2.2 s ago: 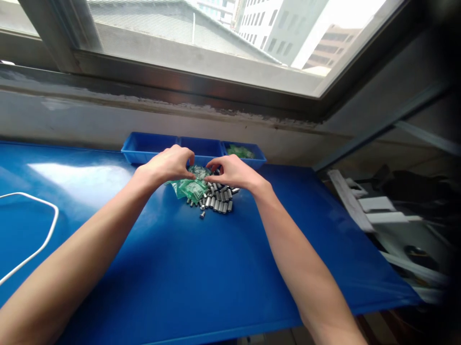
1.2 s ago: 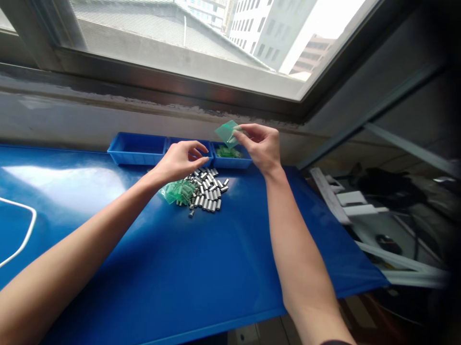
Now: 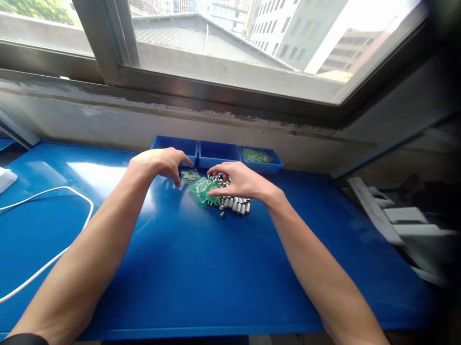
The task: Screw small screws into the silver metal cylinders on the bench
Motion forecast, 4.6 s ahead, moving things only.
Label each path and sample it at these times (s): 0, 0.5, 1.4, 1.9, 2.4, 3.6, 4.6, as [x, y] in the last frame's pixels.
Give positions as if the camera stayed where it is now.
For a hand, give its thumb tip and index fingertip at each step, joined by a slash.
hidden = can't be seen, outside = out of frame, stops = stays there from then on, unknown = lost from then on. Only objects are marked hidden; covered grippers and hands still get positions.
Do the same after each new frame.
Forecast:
small green plastic bag: [190, 176] [197, 182] [234, 162] [269, 144] [253, 154] hidden hidden
small green plastic bag: [202, 190] [200, 191] [198, 199] [198, 199] [198, 199] [213, 176] [252, 155]
left hand: [179, 185]/[193, 166] [188, 185]/[197, 171] [237, 172]/[229, 166] [248, 171]/[245, 169] [244, 182]/[239, 183] [209, 173]/[208, 169] [241, 183]/[239, 181]
right hand: [209, 195]/[207, 174] [205, 195]/[202, 173] [235, 174]/[235, 172] [273, 144]/[272, 139] [256, 155]/[256, 159] [217, 183]/[212, 169] [261, 161]/[253, 159]

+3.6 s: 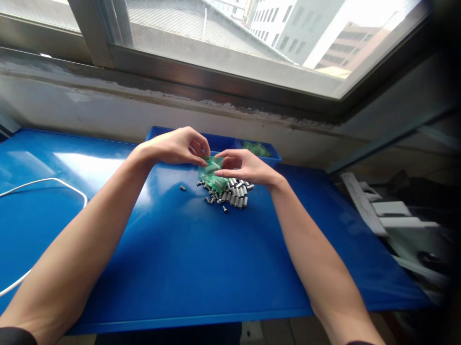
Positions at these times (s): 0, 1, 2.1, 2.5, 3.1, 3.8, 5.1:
small green plastic bag: [212, 171] [251, 150] hidden hidden hidden hidden hidden
small green plastic bag: [218, 185] [218, 185] [220, 177] [240, 169] [253, 150] hidden hidden
left hand: [208, 167]/[208, 162] [240, 177]/[238, 175] [227, 180]/[228, 172] [249, 166]/[243, 162] [248, 172]/[247, 173] [233, 208]/[236, 199] [223, 182]/[223, 178]
right hand: [217, 177]/[211, 163] [260, 156]/[252, 154] [241, 160]/[235, 159] [252, 161]/[247, 161] [262, 154]/[264, 157] [248, 154]/[243, 152] [231, 180]/[226, 178]

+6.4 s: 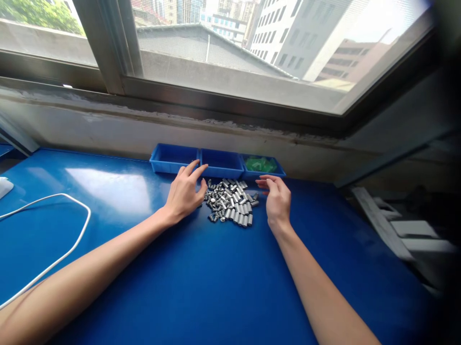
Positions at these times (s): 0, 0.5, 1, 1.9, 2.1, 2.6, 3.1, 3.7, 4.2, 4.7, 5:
small metal screw: hidden hidden hidden hidden hidden [209, 184] [195, 159] hidden hidden hidden hidden
small metal screw: hidden hidden hidden hidden hidden hidden hidden hidden [202, 180] [199, 175] [193, 159]
left hand: [204, 180]/[208, 165] [205, 181]/[210, 166] [204, 182]/[211, 167] [202, 185]/[207, 187] [206, 183]/[206, 184] [210, 186]/[210, 183] [202, 176]/[195, 153] [202, 186]/[210, 181] [205, 183]/[203, 179] [199, 172]/[197, 169] [195, 164]/[193, 157]
right hand: [269, 179]/[260, 178] [255, 182]/[249, 181] [251, 182]/[246, 182] [237, 190]/[228, 190] [235, 191]/[227, 191] [234, 189]/[228, 190] [232, 191]/[228, 190] stops

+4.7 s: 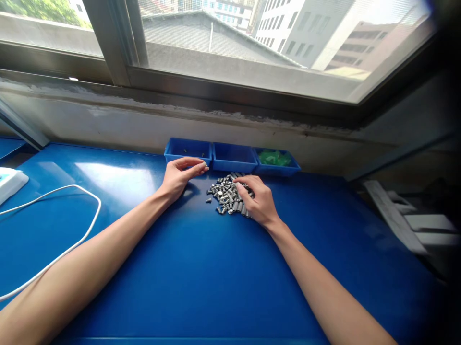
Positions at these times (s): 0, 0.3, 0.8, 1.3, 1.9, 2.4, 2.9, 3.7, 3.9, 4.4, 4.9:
small metal screw: [207, 168] [200, 152] hidden hidden hidden hidden hidden hidden hidden hidden hidden
small metal screw: hidden hidden hidden hidden hidden hidden hidden [208, 185] [205, 177] [198, 154] hidden
left hand: [207, 165]/[204, 162] [203, 156]/[200, 150] [211, 189]/[221, 188] [212, 172]/[209, 173] [202, 161]/[199, 146] [211, 172]/[211, 169] [215, 190]/[217, 187] [207, 188]/[212, 187] [207, 181]/[213, 178] [202, 155]/[198, 146] [212, 182]/[218, 177]

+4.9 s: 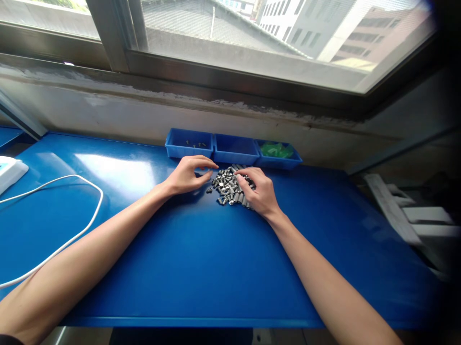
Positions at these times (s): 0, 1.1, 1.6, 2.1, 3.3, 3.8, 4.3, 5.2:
small metal screw: hidden hidden hidden [218, 182] [208, 149] hidden hidden hidden
left hand: [213, 173]/[220, 168] [216, 157]/[209, 158] [212, 156]/[213, 146] [218, 186]/[221, 183] [210, 149]/[206, 144] [223, 176]/[221, 166] [222, 199]/[230, 176] [216, 193]/[217, 176]

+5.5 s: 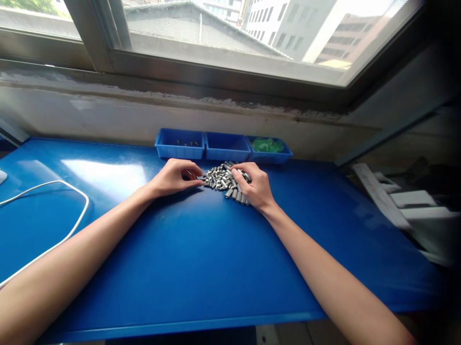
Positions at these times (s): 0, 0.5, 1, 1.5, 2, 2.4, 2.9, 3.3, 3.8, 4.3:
small metal screw: [202, 179] [207, 167] [188, 133] hidden hidden hidden hidden hidden hidden hidden
small metal screw: hidden hidden hidden hidden hidden [204, 166] [204, 154] hidden hidden hidden
left hand: [206, 183]/[203, 177] [210, 168]/[208, 166] [192, 134]/[188, 136] [199, 156]/[202, 159] [203, 173]/[207, 169] [204, 167]/[204, 167] [204, 155]/[203, 155] [207, 175]/[213, 173] [205, 179]/[207, 176] [206, 167]/[209, 162]

